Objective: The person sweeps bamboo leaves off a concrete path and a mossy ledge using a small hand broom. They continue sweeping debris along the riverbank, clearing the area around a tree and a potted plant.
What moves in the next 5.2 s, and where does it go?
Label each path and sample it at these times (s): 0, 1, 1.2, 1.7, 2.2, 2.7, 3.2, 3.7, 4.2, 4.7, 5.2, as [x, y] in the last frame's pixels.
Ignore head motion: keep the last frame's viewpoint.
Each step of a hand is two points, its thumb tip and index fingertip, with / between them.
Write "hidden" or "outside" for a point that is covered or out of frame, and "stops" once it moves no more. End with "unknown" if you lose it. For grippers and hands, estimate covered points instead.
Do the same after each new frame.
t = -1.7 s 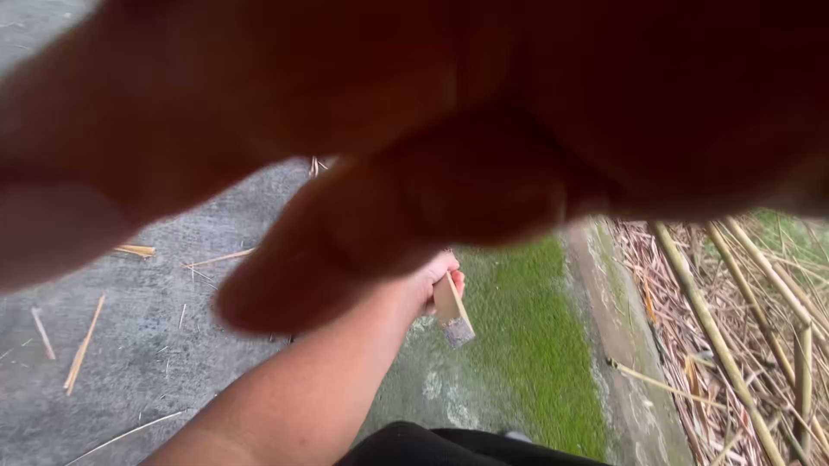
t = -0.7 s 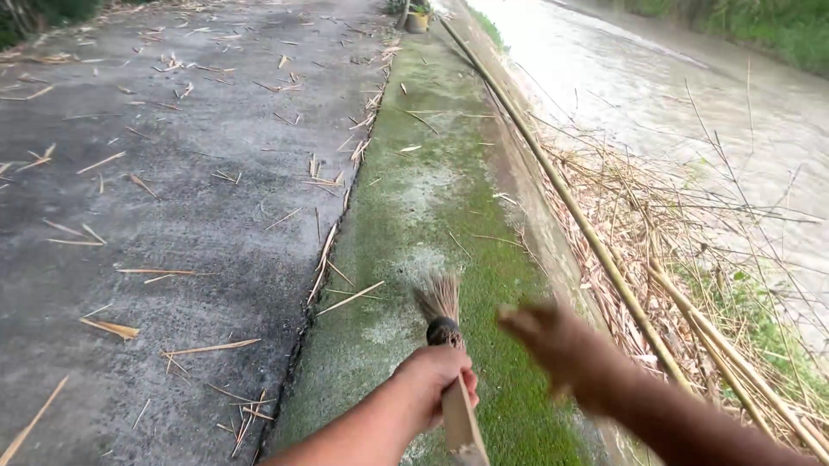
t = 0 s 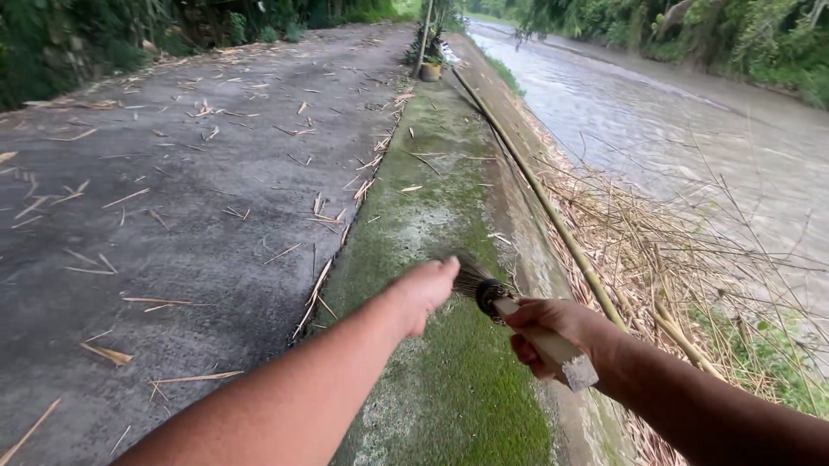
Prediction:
small hand broom with wooden handle: [495, 299] [354, 330] [449, 299] [336, 351] [442, 346] [553, 282] [402, 302] [559, 264] [490, 305] [564, 292] [502, 284]
left hand: [455, 261]/[444, 273] [337, 270]/[337, 286] [323, 263]/[324, 279] [283, 287]/[286, 304] [355, 272]/[360, 287] [348, 282]/[346, 297] [387, 253]/[384, 270] [375, 246]/[369, 265] [351, 275]/[350, 294] [358, 284]/[356, 300] [394, 288]/[393, 304]
right hand: [509, 322]/[502, 323] [420, 372]/[418, 372] [490, 341]/[492, 346] [366, 379]/[371, 388] [526, 388]/[524, 386] [565, 290]/[563, 301] [457, 322]/[446, 329] [589, 292]/[590, 306] [524, 330]/[524, 343] [592, 322]/[600, 331] [519, 310]/[523, 318]

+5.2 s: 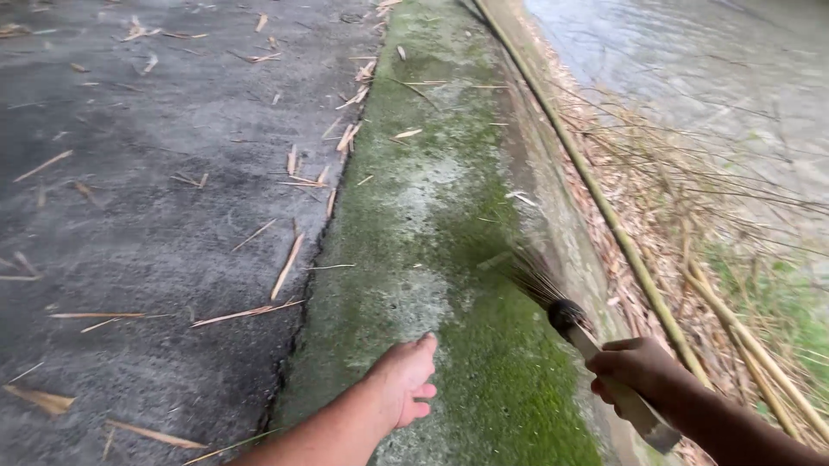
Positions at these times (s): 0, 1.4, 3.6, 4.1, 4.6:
small hand broom with wooden handle: [567, 318] [453, 271] [449, 304] [545, 323] [496, 276]
left hand: [432, 336]/[427, 347] [498, 317]/[497, 323] [468, 352]/[471, 363] [390, 296]/[386, 307] [448, 227]/[445, 238]
right hand: [595, 360]/[596, 364] [448, 369]/[458, 381] unknown

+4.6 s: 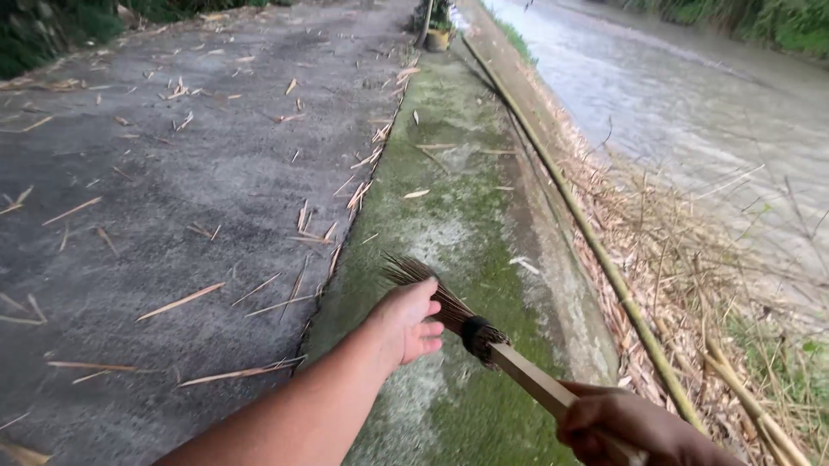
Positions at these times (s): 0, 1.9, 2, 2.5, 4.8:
small hand broom with wooden handle: [482, 338] [389, 347] [380, 336] [539, 307] hidden
left hand: [431, 281]/[429, 291] [365, 302]/[370, 311] [366, 295]/[371, 305] [362, 286]/[366, 296] [471, 265]/[459, 278]
right hand: [565, 415]/[547, 390] [429, 410]/[429, 397] [438, 399]/[430, 387] [602, 351]/[606, 361] unknown

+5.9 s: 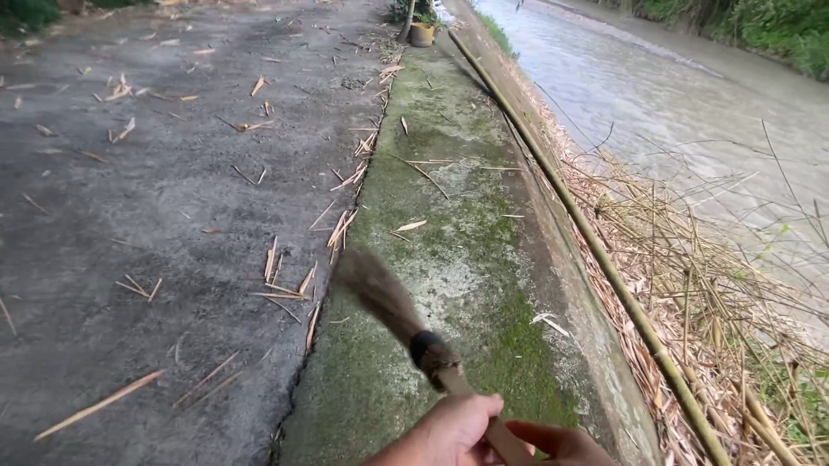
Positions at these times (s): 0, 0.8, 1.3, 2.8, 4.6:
small hand broom with wooden handle: [433, 355] [363, 346] [551, 388] [412, 307] [482, 337]
left hand: [497, 400]/[494, 415] [424, 383]/[430, 394] [547, 416]/[555, 432] [459, 329]/[479, 333] [503, 354]/[494, 369]
right hand: [483, 465]/[465, 445] [439, 443]/[417, 404] [519, 428]/[514, 435] [449, 353]/[438, 336] [621, 121]/[581, 135]

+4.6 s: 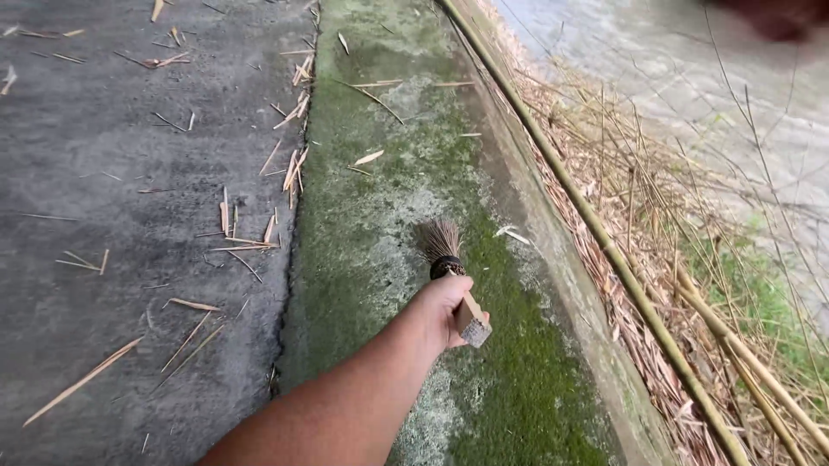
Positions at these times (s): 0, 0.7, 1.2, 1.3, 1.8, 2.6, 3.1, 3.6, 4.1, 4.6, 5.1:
small hand broom with wooden handle: [447, 269] [338, 226] [325, 222] [363, 206] [531, 240] [532, 189] [440, 241] [503, 195] [435, 212] [326, 221] [432, 214]
left hand: [469, 283]/[461, 298] [369, 229]/[372, 228] [362, 236]/[368, 241] [402, 226]/[406, 232] [440, 239]/[434, 255] [525, 225]/[536, 240] [465, 276]/[471, 283] [514, 219]/[517, 230] [449, 225]/[456, 232] [374, 234]/[376, 238] [447, 234]/[447, 241]
right hand: [586, 12]/[539, 35] [356, 240]/[358, 239] [352, 244]/[353, 279] [395, 226]/[391, 262] [533, 284]/[537, 286] [524, 231]/[518, 231] [470, 295]/[454, 275] [505, 233]/[499, 229] [437, 240]/[438, 244] [384, 260]/[370, 246] [424, 240]/[422, 246]

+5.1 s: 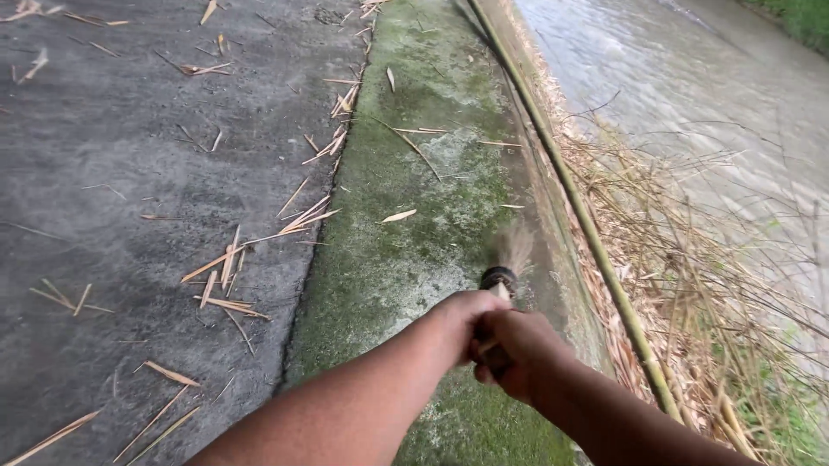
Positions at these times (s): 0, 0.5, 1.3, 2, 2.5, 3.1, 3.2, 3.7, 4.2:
small hand broom with wooden handle: [497, 282] [353, 275] [542, 229] [398, 231] [501, 279] [387, 233] [414, 232] [535, 261] [458, 254]
left hand: [510, 307]/[509, 314] [411, 291]/[404, 289] [552, 247]/[553, 257] [442, 266]/[431, 264] [514, 311]/[521, 320] [421, 258]/[434, 274] [449, 265]/[454, 275] [565, 303]/[566, 315] [504, 291]/[501, 301]
right hand: [484, 318]/[481, 325] [426, 318]/[397, 304] [539, 247]/[535, 259] [438, 295]/[427, 275] [492, 322]/[485, 320] [438, 288]/[423, 272] [454, 316]/[445, 289] [527, 318]/[521, 317] [514, 302]/[504, 293]

